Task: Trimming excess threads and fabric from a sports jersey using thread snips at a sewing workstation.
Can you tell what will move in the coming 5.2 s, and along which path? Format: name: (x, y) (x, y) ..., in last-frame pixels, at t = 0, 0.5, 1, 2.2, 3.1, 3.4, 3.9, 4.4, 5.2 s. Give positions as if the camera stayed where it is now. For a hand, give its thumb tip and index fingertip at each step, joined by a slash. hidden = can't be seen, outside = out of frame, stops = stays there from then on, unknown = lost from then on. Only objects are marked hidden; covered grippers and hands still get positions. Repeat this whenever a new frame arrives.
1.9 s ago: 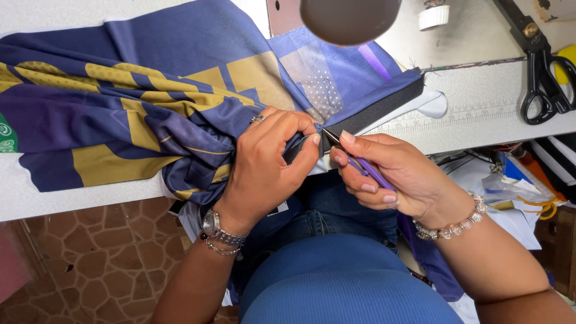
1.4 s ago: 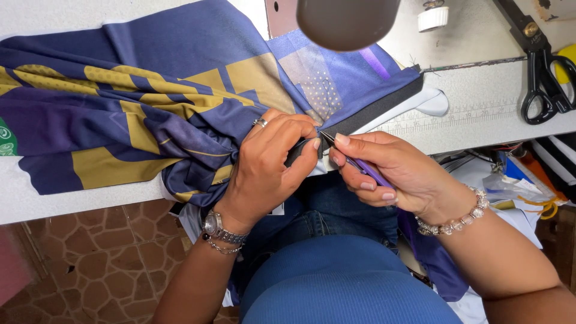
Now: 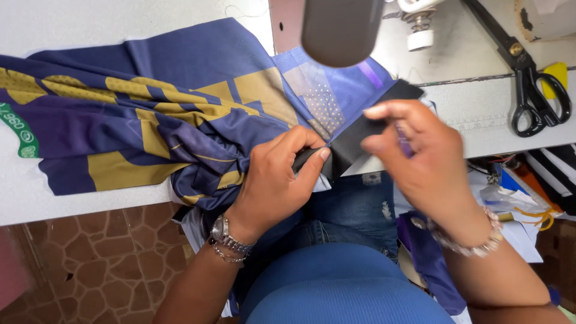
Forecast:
purple thread snips: (404, 141) (364, 184) (364, 183) (366, 184) (368, 187) (368, 184) (398, 150) (375, 158) (384, 160)
left hand: (322, 150)/(318, 155) (322, 152)/(320, 153) (322, 154)/(322, 155) (323, 155)/(324, 156) (325, 163)/(326, 165) (326, 162)/(327, 168) (328, 165)/(327, 167) (326, 162)/(328, 167) (332, 160)/(332, 163)
right hand: (367, 134)/(369, 117) (357, 157)/(348, 190) (352, 155)/(347, 187) (355, 159)/(349, 192) (349, 165)/(351, 199) (346, 165)/(354, 195) (359, 152)/(353, 113) (353, 162)/(332, 143) (366, 158)/(359, 148)

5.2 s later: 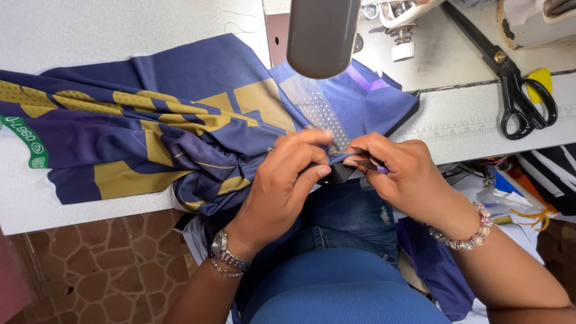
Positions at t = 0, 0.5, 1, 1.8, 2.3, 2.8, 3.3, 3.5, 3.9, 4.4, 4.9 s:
purple thread snips: (376, 165) (384, 164) (392, 164) (404, 156) (377, 198) (376, 197) (375, 196) (375, 196) (372, 193) (388, 164) (389, 157)
left hand: (325, 166)/(326, 168) (323, 157)/(321, 159) (344, 172)/(322, 162) (325, 169)/(342, 156) (328, 169)/(347, 154) (327, 168)/(346, 154) (328, 169)/(346, 157) (328, 169)/(346, 157) (326, 170)/(346, 154) (328, 174)/(346, 157) (331, 175)/(335, 160)
right hand: (360, 163)/(352, 154) (369, 173)/(354, 195) (351, 167)/(366, 168) (373, 157)/(377, 144) (371, 174)/(364, 209) (365, 175)/(364, 211) (362, 173)/(364, 208) (360, 173)/(366, 206) (358, 173)/(372, 204) (357, 163)/(383, 180) (358, 160)/(382, 177)

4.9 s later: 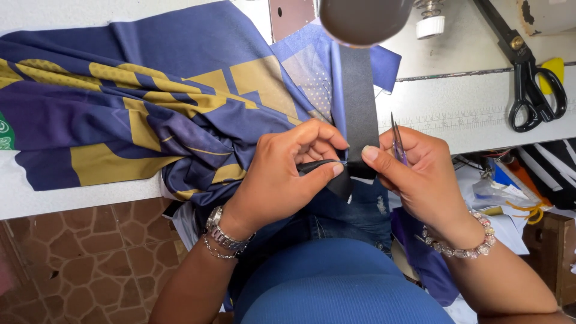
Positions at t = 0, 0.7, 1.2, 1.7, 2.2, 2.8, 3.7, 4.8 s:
purple thread snips: (399, 148) (384, 196) (380, 193) (381, 192) (380, 191) (377, 189) (380, 188) (382, 191)
left hand: (336, 166)/(342, 150) (338, 160)/(352, 148) (340, 160)/(356, 146) stops
right hand: (365, 151)/(389, 169) (375, 173)/(366, 210) (370, 168)/(368, 206) (372, 169)/(369, 209) (370, 168)/(367, 205) (363, 162)/(372, 198) (367, 165)/(377, 204) (368, 166)/(377, 206)

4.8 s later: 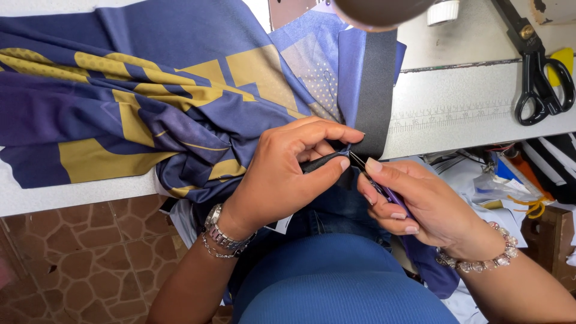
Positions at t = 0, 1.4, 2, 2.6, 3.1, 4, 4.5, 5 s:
purple thread snips: (383, 188) (382, 183) (403, 156) (381, 196) (380, 194) (377, 189) (426, 167) (411, 141)
left hand: (341, 158)/(359, 139) (331, 150)/(359, 130) (342, 167)/(365, 153) (339, 161)/(366, 139) (340, 161)/(367, 137) (339, 158)/(366, 134) (337, 160)/(364, 136) (344, 160)/(354, 133)
right hand: (368, 162)/(377, 203) (346, 192)/(392, 197) (369, 150)/(416, 173) (378, 172)/(371, 213) (374, 169)/(368, 208) (366, 162)/(370, 200) (381, 171)/(403, 175) (374, 146)/(405, 164)

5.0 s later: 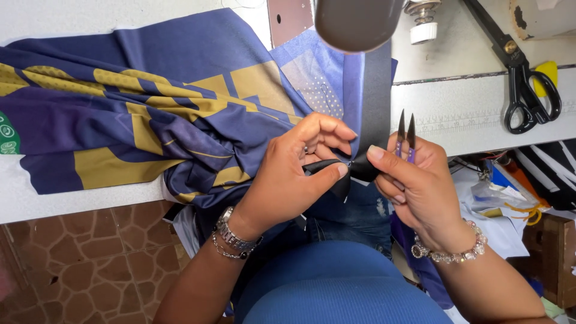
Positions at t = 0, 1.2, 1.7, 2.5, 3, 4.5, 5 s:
purple thread snips: (405, 148) (393, 146) (394, 162) (409, 162) (388, 148) (395, 136) (382, 134)
left hand: (342, 165)/(351, 139) (363, 192)/(369, 173) (355, 151)/(355, 161) (348, 155)/(345, 166) (355, 159)/(335, 167) (333, 129)/(336, 129) (338, 132)/(342, 139)
right hand: (371, 152)/(401, 169) (372, 145)/(375, 151) (356, 161)/(365, 149) (375, 168)/(380, 142) (356, 141)/(362, 140) (354, 139)/(364, 112) (354, 125)/(352, 123)

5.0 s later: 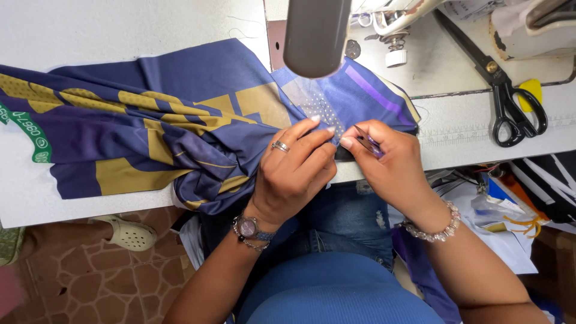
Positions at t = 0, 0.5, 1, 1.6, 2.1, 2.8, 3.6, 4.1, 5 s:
purple thread snips: (372, 146) (365, 170) (371, 150) (368, 148) (375, 176) (373, 162) (384, 157) (374, 167) (364, 189)
left hand: (328, 144)/(332, 150) (326, 147)/(333, 153) (338, 159)/(335, 166) (339, 167)/(338, 166) (330, 168)/(331, 160) (327, 159)/(325, 160) (323, 150)/(323, 150) (318, 149)/(315, 154) (322, 151)/(326, 157)
right hand: (346, 138)/(344, 136) (366, 165)/(350, 186) (342, 152)/(340, 161) (342, 158)/(342, 167) (362, 174)/(373, 168) (342, 164)/(345, 169) (344, 158)/(352, 138) (339, 164)/(345, 157) (355, 163)/(352, 193)

